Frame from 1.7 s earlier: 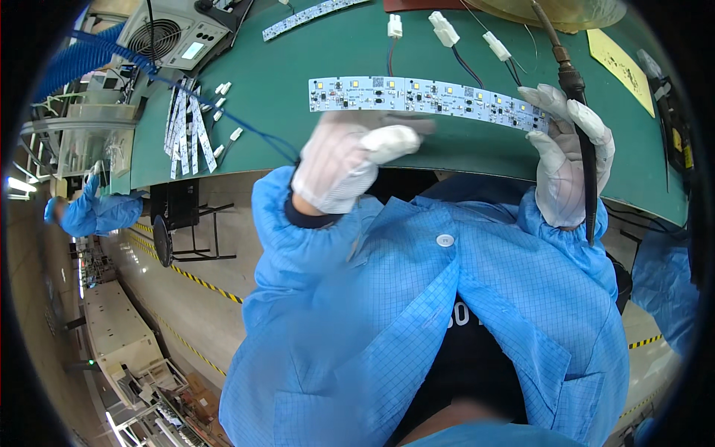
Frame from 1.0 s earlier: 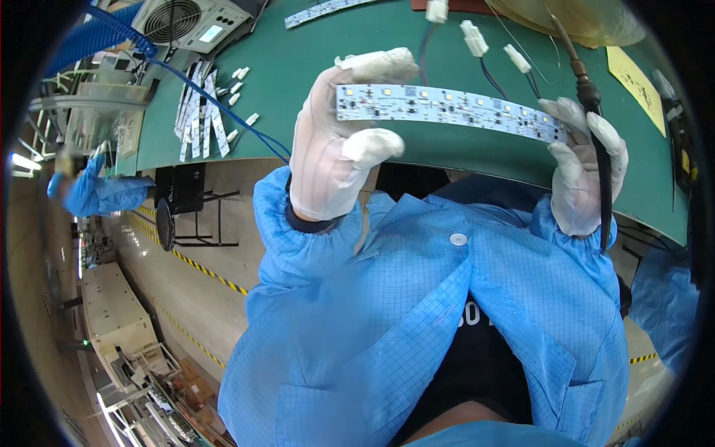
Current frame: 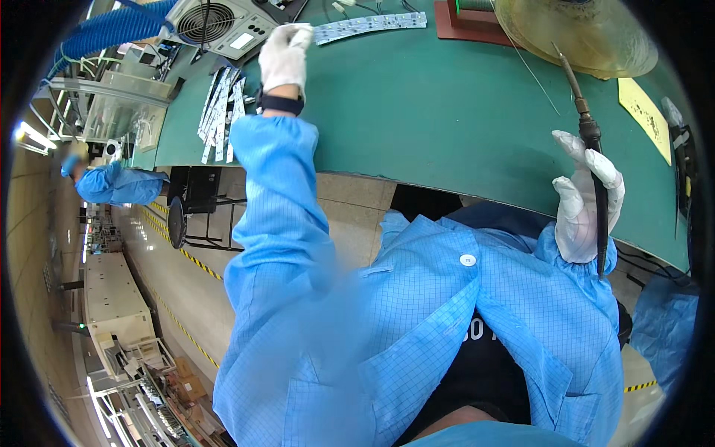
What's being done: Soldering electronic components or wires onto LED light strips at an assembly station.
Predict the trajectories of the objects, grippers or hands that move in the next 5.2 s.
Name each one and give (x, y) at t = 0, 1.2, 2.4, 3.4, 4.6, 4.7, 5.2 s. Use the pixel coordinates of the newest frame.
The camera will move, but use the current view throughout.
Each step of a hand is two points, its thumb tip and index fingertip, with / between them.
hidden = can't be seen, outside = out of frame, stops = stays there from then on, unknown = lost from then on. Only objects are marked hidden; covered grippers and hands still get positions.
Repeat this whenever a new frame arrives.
soldering iron: (590, 132) (604, 138) (603, 145) (600, 132) (598, 135) stops
white LED strip with wired connectors: hidden (385, 70) (468, 144) (482, 147) (480, 146) (479, 143) (383, 33)
left hand: (318, 31)/(309, 28) (382, 59)/(387, 49) (508, 181)/(511, 162) (427, 172)/(397, 119) (445, 165)/(405, 119) (443, 161)/(406, 115) (330, 41)/(319, 34)
right hand: (557, 184)/(587, 157) (555, 189)/(594, 158) (560, 191)/(598, 166) (565, 176)/(601, 149) (563, 179)/(594, 151) stops

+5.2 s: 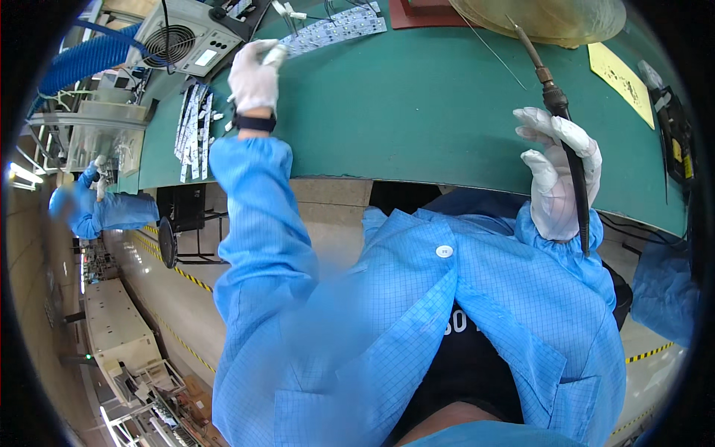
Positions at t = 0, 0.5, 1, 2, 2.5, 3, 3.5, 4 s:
soldering iron: (556, 104) (541, 104) (546, 103) (555, 103) (547, 104) (556, 102) stops
white LED strip with wired connectors: hidden hidden (192, 110) (419, 118) (410, 145) (414, 130) (421, 137) (425, 144)
left hand: (283, 50)/(272, 44) (206, 125)/(194, 127) (196, 116)/(189, 124) (406, 114)/(419, 92) (457, 170)/(438, 115) (429, 167)/(396, 107) (378, 188)/(332, 108) (377, 201)/(336, 120)
right hand: (528, 154)/(555, 119) (520, 158)/(541, 124) unknown

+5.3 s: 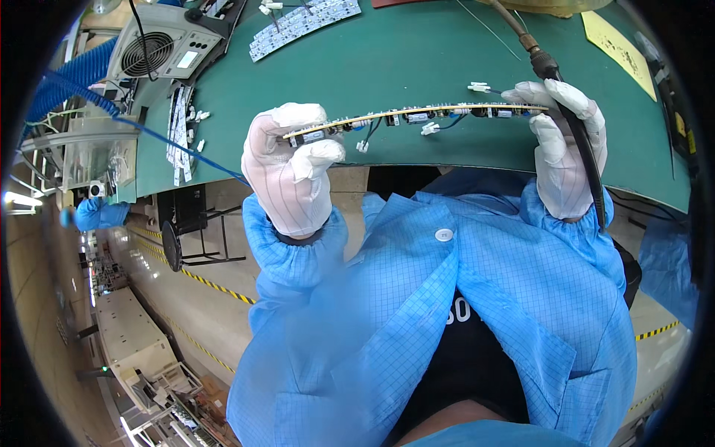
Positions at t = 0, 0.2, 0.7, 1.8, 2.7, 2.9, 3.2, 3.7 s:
soldering iron: (546, 69) (548, 69) (546, 68) (550, 67) (545, 66) (544, 67) (561, 74) (575, 73)
white LED strip with wired connectors: (413, 113) (421, 113) (411, 113) (337, 42) (305, 32) stops
white LED strip with wired connectors: hidden hidden hidden hidden (176, 123) (135, 109) (255, 61) (438, 84)
left hand: (329, 138)/(305, 109) (331, 153)/(309, 109) (324, 152)/(302, 109) (253, 69)/(258, 56) (182, 130)/(171, 135) (160, 114)/(160, 101) (261, 51)/(274, 39) (446, 83)/(448, 66)
right hand: (539, 119)/(545, 82) (540, 122)/(548, 84) (536, 127)/(549, 86) (522, 128)/(553, 83) (528, 126)/(548, 84) (527, 127)/(546, 85) (539, 136)/(559, 91) (528, 140)/(566, 92)

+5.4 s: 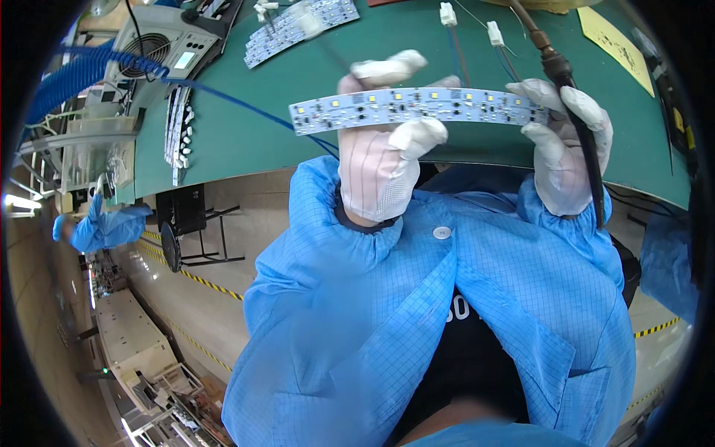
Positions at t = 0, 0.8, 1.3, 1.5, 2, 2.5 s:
soldering iron: (557, 70) (570, 65) (573, 65) (571, 66) (569, 72) (536, 125)
white LED strip with wired connectors: (420, 104) (426, 115) (414, 117) (416, 119) (416, 109) (409, 113)
left hand: (435, 115)/(432, 93) (354, 170)/(306, 102) (352, 170)/(301, 114) (350, 169)/(305, 114) (312, 140)/(284, 100) (341, 153)/(306, 106)
right hand: (531, 134)/(561, 92) (542, 124)/(576, 78) (544, 124)/(583, 84) (543, 128)/(582, 87) (536, 139)/(578, 93) (579, 206)/(553, 123)

